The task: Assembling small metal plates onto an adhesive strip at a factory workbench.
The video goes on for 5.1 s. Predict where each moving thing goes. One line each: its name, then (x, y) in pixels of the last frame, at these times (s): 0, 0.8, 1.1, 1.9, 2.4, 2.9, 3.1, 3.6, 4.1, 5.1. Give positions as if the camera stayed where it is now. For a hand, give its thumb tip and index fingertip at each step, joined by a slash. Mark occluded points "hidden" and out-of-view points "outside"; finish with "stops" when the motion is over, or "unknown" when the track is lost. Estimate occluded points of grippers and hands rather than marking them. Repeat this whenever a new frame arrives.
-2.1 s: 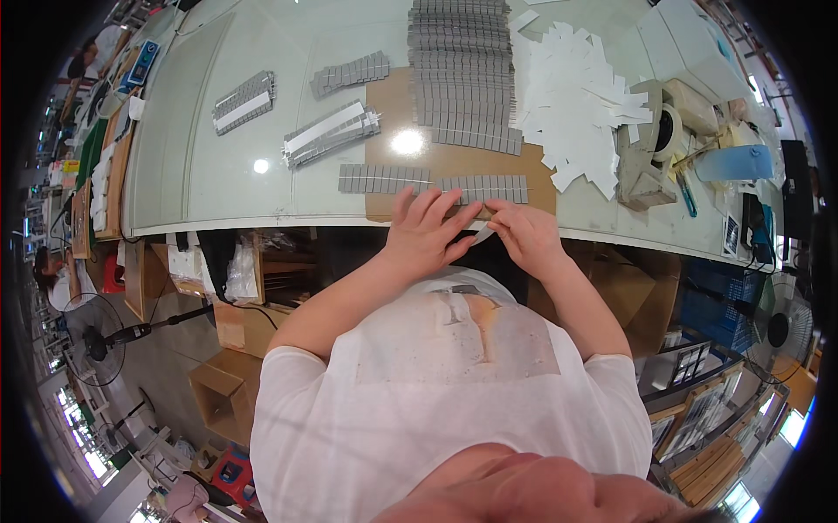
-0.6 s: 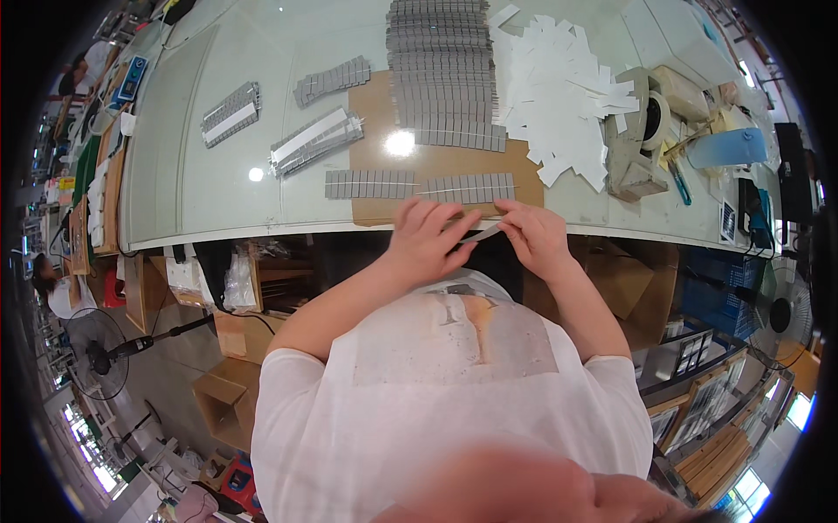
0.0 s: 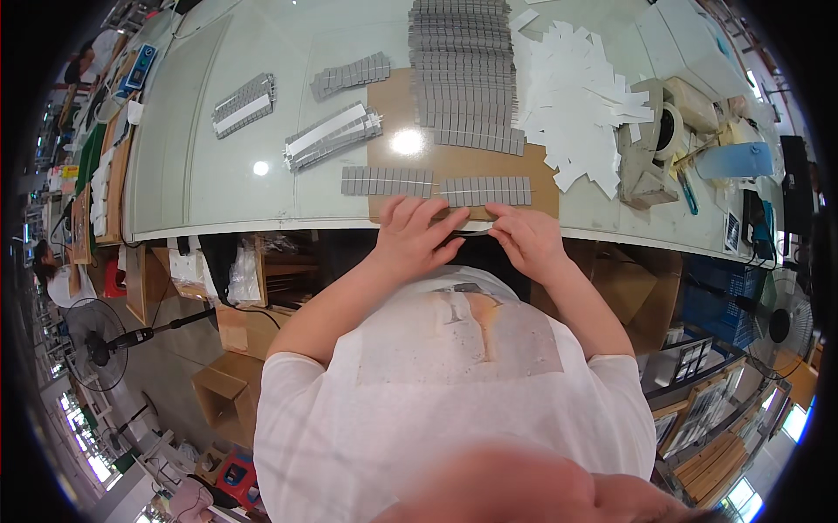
white paper strip: (474, 233) (481, 228) (478, 230) (482, 199) (483, 190) stops
left hand: (456, 242)/(464, 215) (457, 242)/(468, 213) (434, 239)/(440, 216) (443, 237)/(449, 211) (444, 236)/(450, 211) (445, 235)/(451, 210) (443, 235)/(449, 210) (442, 233)/(447, 210) (497, 243)/(508, 212) (501, 241)/(518, 207)
right hand: (494, 233)/(500, 227) (496, 234)/(503, 230) (506, 244)/(514, 238) (527, 187)/(525, 178) (526, 182)/(525, 178) (525, 183)/(526, 177) (538, 188)/(539, 178) (582, 204)/(587, 196) (528, 224)/(528, 207) (526, 223)/(526, 204)

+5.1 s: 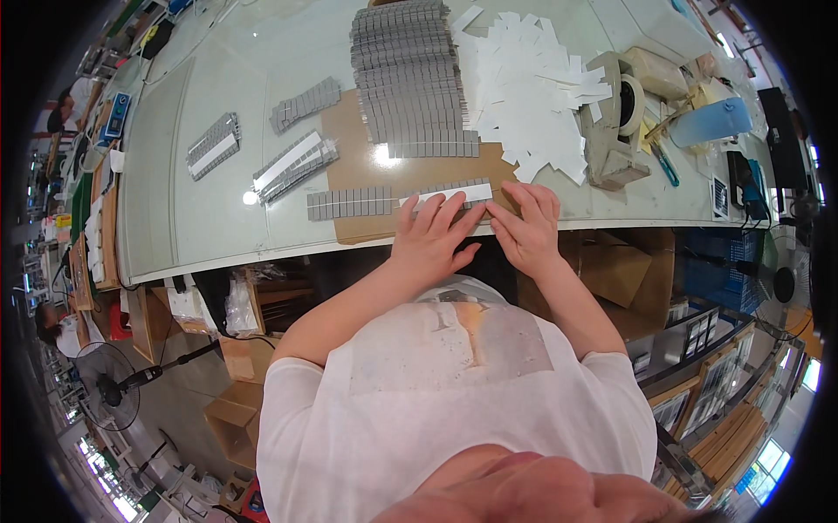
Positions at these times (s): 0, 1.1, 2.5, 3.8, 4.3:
left hand: (473, 244)/(482, 208) (443, 268)/(453, 252) (442, 205)/(435, 200) (401, 246)/(401, 214) (426, 263)/(421, 237)
right hand: (495, 222)/(491, 204) (635, 136)/(635, 137) (487, 197)/(493, 198) (454, 237)/(460, 205) (487, 223)/(496, 193)

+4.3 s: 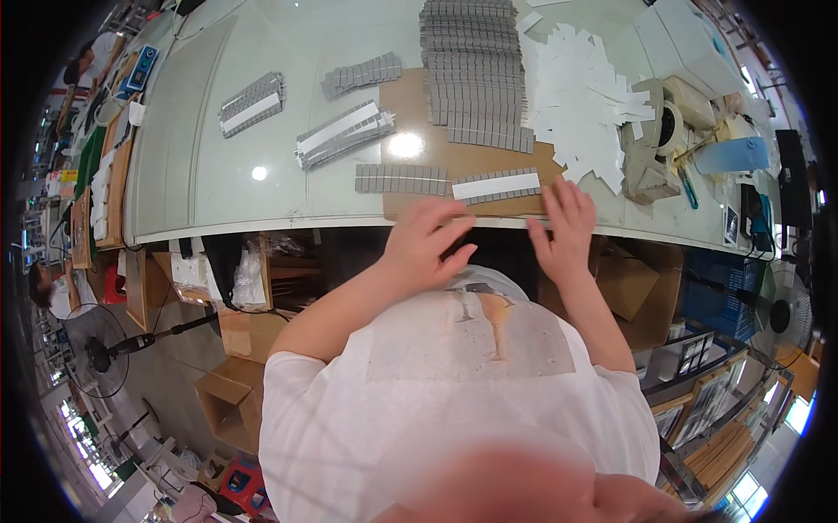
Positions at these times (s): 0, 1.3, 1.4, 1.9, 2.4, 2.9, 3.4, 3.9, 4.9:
gray segmented metal plate strip: (496, 186) (353, 123) (352, 124) (357, 126) (355, 112) (342, 121) stops
white paper strip: (496, 186) (354, 124) (353, 125) (358, 126) (355, 113) (342, 122) stops
white paper strip: hidden hidden hidden (567, 191) (562, 185) (568, 222) (473, 232) (476, 230) (484, 231)
left hand: (470, 250)/(470, 223) (345, 154)/(332, 104) (349, 152)/(338, 106) (342, 153)/(351, 119) (349, 138)/(355, 107) (441, 236)/(445, 203) (463, 238)/(469, 206) (461, 237)/(467, 207) (465, 238)/(471, 215)
right hand: (528, 220)/(540, 193) (556, 199)/(577, 174) (558, 198)/(575, 174) (558, 221)/(569, 203) (563, 222)/(568, 209) (619, 213)/(608, 209) (489, 227)/(490, 222) (494, 228)/(497, 223) (506, 226)/(507, 222)

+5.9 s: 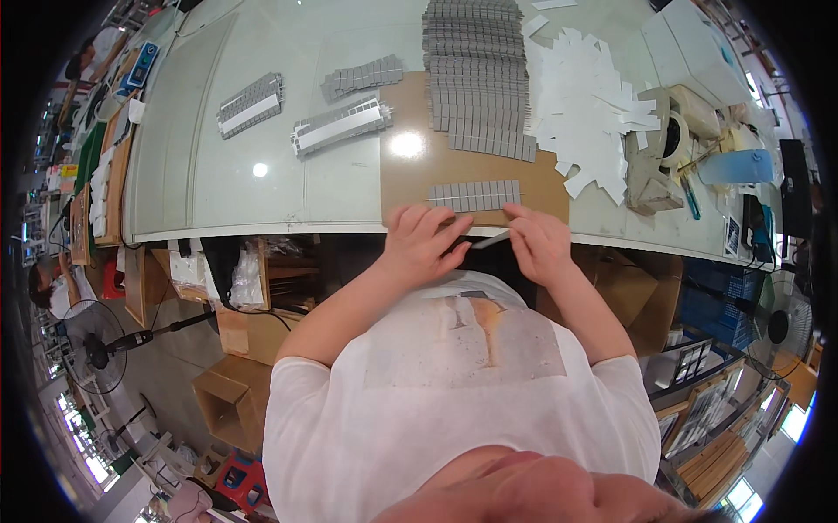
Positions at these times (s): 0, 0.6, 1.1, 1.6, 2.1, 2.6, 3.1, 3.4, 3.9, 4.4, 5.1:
white paper strip: (490, 241) (499, 239) (504, 240) (506, 223) (477, 194) stops
left hand: (461, 245)/(469, 220) (487, 239)/(491, 213) (489, 240)/(501, 212) (426, 237)/(433, 219) (431, 236)/(439, 217) (434, 235)/(439, 213) (430, 235)/(437, 215) (430, 235)/(437, 215) (432, 238)/(438, 215) (425, 237)/(432, 214) (470, 267)/(466, 255)
right hand: (507, 233)/(509, 230) (508, 239)/(511, 235) (514, 234)/(518, 229) (541, 214)/(538, 205) (518, 188)/(518, 181) (518, 189)/(518, 182) (533, 200)/(534, 189) (532, 206)/(534, 193) (682, 193)/(686, 196) (692, 203)/(691, 197) (478, 271)/(480, 262)

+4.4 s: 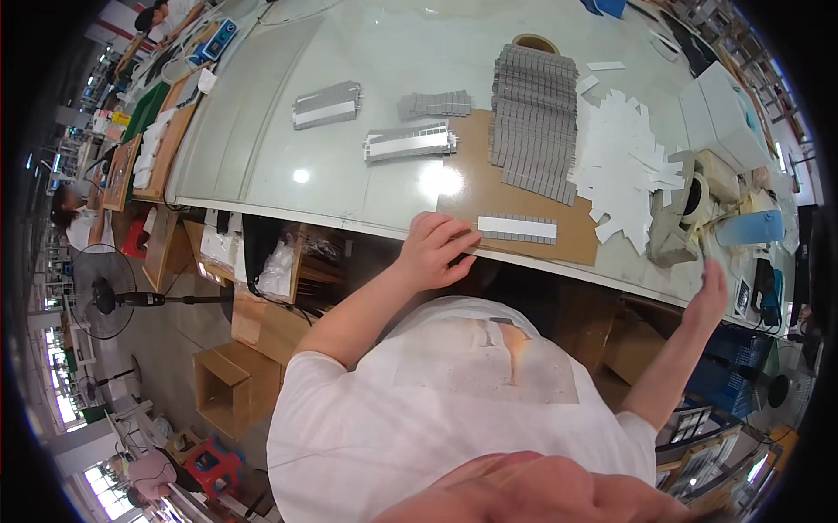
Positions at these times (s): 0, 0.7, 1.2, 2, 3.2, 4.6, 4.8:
gray segmented metal plate strip: (517, 228) (517, 228) (517, 228) (517, 228) (521, 226) (412, 140) (412, 140)
gray segmented metal plate strip: (540, 184) (540, 184) (540, 184) (540, 184) (540, 184) (536, 213) (529, 220)
white paper strip: (517, 228) (517, 228) (517, 228) (517, 228) (521, 226) (410, 138) (410, 138)
left hand: (466, 259)/(478, 238) (503, 291)/(501, 281) (509, 243)/(512, 241) (511, 237)/(496, 231) (480, 273)/(488, 238) (500, 261)/(508, 226) (493, 265)/(500, 232)
right hand: (708, 263)/(707, 258) (508, 297)/(511, 290) (546, 246)/(548, 247) (519, 265)/(526, 241) (536, 258)/(551, 234) (578, 271)/(605, 243) (581, 270)/(608, 241)

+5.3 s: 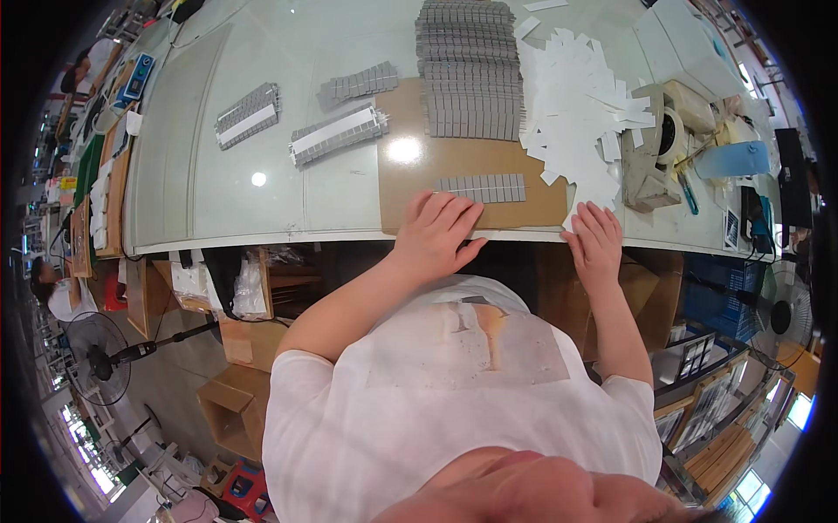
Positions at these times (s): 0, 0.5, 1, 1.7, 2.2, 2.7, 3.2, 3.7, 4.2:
white paper strip: (576, 209) (589, 212) (597, 223) (467, 252) (469, 251) (496, 243) (483, 192) (493, 186) (486, 189)
left hand: (478, 241)/(478, 208) (478, 240)/(479, 207) (440, 237)/(442, 219) (455, 236)/(457, 208) (456, 235)/(458, 207) (445, 236)/(450, 215) (444, 232)/(448, 211) stops
right hand: (566, 233)/(575, 215) (595, 226)/(597, 222) (620, 228)/(622, 224) (477, 229)/(482, 221) (477, 228)/(484, 220) (513, 234)/(516, 227) (525, 181)/(523, 174) (539, 177)/(535, 170) (529, 177)/(526, 171)

